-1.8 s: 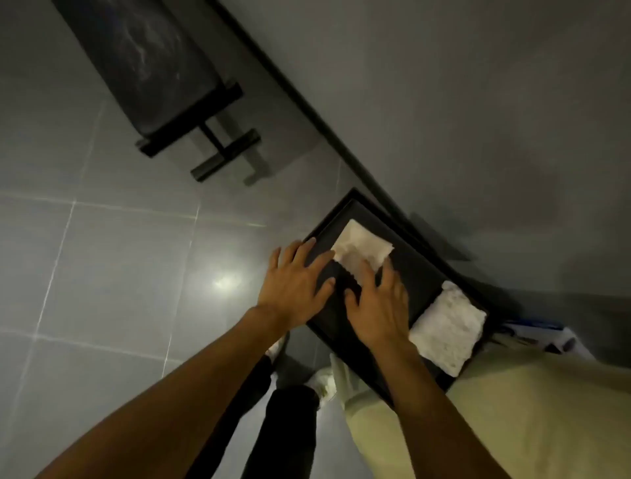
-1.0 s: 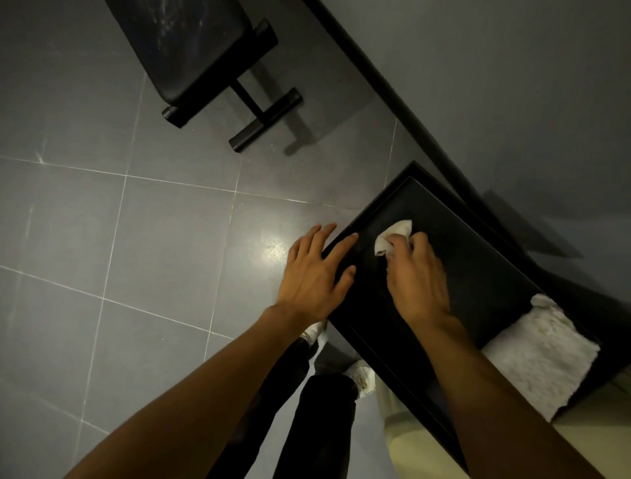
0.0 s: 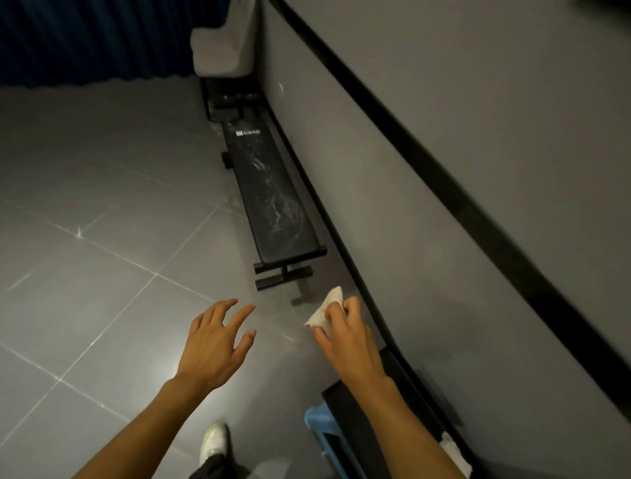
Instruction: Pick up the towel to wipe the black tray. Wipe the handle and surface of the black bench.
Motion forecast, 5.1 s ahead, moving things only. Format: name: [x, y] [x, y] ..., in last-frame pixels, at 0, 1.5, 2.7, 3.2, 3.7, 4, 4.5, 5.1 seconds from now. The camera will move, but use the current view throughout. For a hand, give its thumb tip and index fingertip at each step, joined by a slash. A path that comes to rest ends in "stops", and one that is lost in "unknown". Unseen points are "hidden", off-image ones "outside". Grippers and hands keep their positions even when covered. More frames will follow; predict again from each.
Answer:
small white wiping cloth: [326, 309] [188, 121] [221, 76] [224, 88] [225, 97] [231, 98] [222, 98] [231, 98]
left hand: [254, 329]/[251, 310] [167, 117]/[173, 127] [210, 80]/[214, 83] [213, 99]/[219, 98] [218, 103]/[221, 102] stops
right hand: [316, 328]/[327, 317] [182, 119]/[188, 121] [221, 74]/[222, 78] [223, 86]/[225, 88] [222, 96]/[225, 94] [226, 96]/[227, 95] [219, 99]/[217, 95] [226, 94]/[227, 93]

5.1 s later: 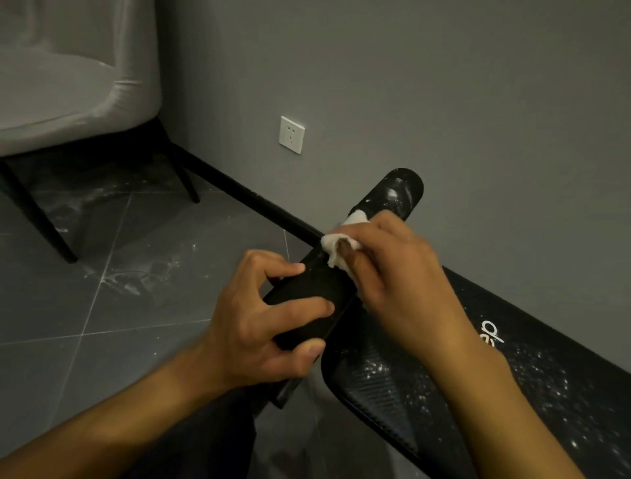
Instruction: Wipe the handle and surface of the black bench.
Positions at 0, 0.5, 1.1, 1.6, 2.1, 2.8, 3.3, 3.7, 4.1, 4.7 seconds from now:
small white wiping cloth: [344, 245] [323, 274] [390, 231] [390, 197] [381, 192] [386, 183] [429, 202] [427, 205] [424, 189] [403, 161]
left hand: [326, 323]/[326, 294] [324, 324]/[327, 295] [344, 309]/[345, 278] [378, 271]/[395, 252] [375, 274]/[398, 256] [366, 272]/[394, 257] [366, 272]/[396, 261] [368, 270]/[396, 260] [366, 272]/[396, 258] [366, 269]/[394, 254]
right hand: [346, 247]/[329, 232] [322, 285]/[299, 282] [390, 229]/[382, 205] [390, 206]/[374, 199] [370, 192]/[366, 195] [385, 186]/[374, 193] [419, 206]/[420, 198] [411, 205]/[416, 197] [410, 183]/[413, 195] [389, 161]/[387, 165]

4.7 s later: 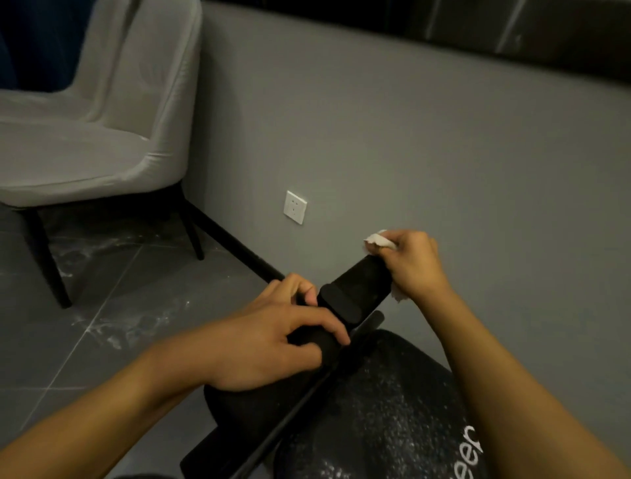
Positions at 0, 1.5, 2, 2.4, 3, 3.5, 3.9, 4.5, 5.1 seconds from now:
small white wiping cloth: [381, 244] [376, 274] [357, 362] [307, 408] [325, 449] outside outside [343, 428] [368, 378]
left hand: [325, 352]/[354, 339] [309, 347]/[344, 338] stops
right hand: [368, 243]/[366, 246] [374, 280]/[359, 276] [353, 359]/[345, 356] [301, 409]/[301, 387] [315, 469]/[308, 441] outside/[320, 478] outside/[322, 467] [340, 441]/[323, 421] [360, 376]/[351, 370]

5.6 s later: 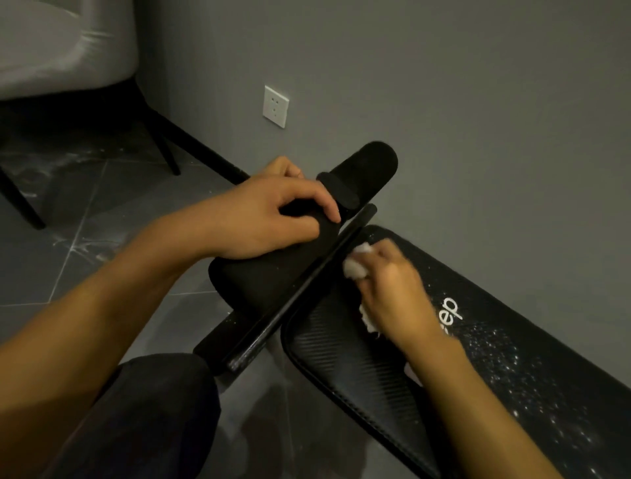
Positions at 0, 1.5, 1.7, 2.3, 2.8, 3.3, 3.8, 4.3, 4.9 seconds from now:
small white wiping cloth: [359, 267] [398, 295] [426, 261] [392, 263] [460, 307] [365, 396] [440, 399] [480, 404] [482, 332]
left hand: [322, 227]/[343, 219] [350, 251]/[357, 236] [347, 254]/[353, 240] [348, 251]/[348, 230] [359, 309]/[371, 295] [361, 312]/[376, 299] [362, 319]/[378, 304] [406, 365]/[422, 350] [441, 366]/[449, 335]
right hand: [352, 270]/[344, 264] [392, 307]/[379, 292] [422, 264]/[410, 254] [386, 270]/[374, 258] [453, 312]/[442, 296] [363, 411]/[346, 388] [428, 403]/[415, 384] [466, 406]/[456, 383] [486, 347]/[463, 314]

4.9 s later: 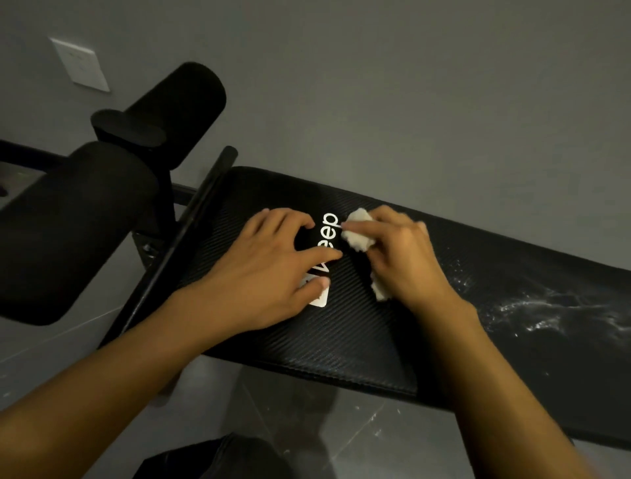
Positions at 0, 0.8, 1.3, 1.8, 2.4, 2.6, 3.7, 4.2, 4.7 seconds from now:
small white wiping cloth: [361, 233] [390, 210] [418, 251] [375, 246] [412, 323] [373, 364] [422, 360] [435, 374] [477, 385]
left hand: [324, 279]/[332, 248] [331, 271]/[343, 238] [376, 294]/[380, 267] [351, 284]/[360, 261] [345, 287]/[374, 269] [351, 294]/[373, 281] [361, 300]/[382, 289] [366, 302]/[380, 291] [421, 334]/[436, 316]
right hand: [368, 245]/[341, 223] [384, 205]/[371, 201] [408, 247]/[397, 241] [375, 254]/[360, 241] [409, 330]/[388, 317] [373, 363]/[354, 354] [415, 357]/[412, 326] [426, 365]/[422, 347] [464, 353]/[466, 347]

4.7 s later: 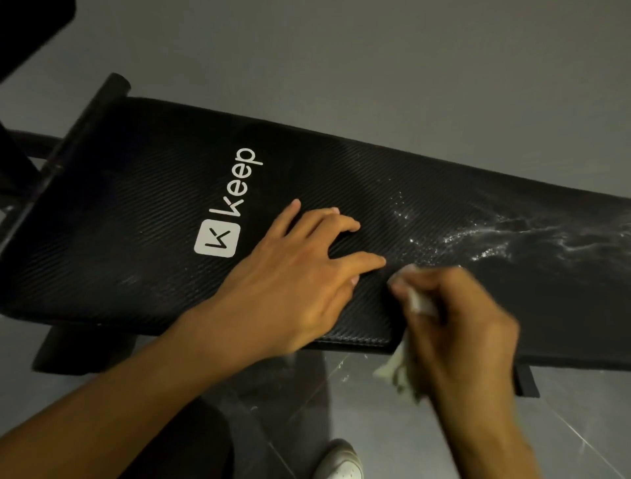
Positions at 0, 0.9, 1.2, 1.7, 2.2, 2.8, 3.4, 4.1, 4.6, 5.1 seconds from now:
small white wiping cloth: [411, 326] [419, 251] [402, 250] [399, 211] [398, 244] [377, 178] [403, 183] [438, 199] [432, 196] [441, 257]
left hand: [350, 277]/[372, 257] [349, 270]/[352, 229] [350, 269]/[353, 229] [351, 270]/[356, 226] [376, 281]/[424, 220] [385, 214]/[388, 191] [397, 190]/[396, 184] [434, 207]/[440, 200] [423, 206]/[441, 197] [429, 264]/[447, 254]
right hand: [398, 292]/[400, 286] [413, 225]/[409, 221] [393, 223]/[393, 221] [400, 172]/[402, 175] [399, 283]/[408, 256] [384, 308]/[390, 279] [387, 305]/[389, 279] [390, 304]/[392, 279] [394, 300]/[393, 279] [398, 312]/[399, 292]

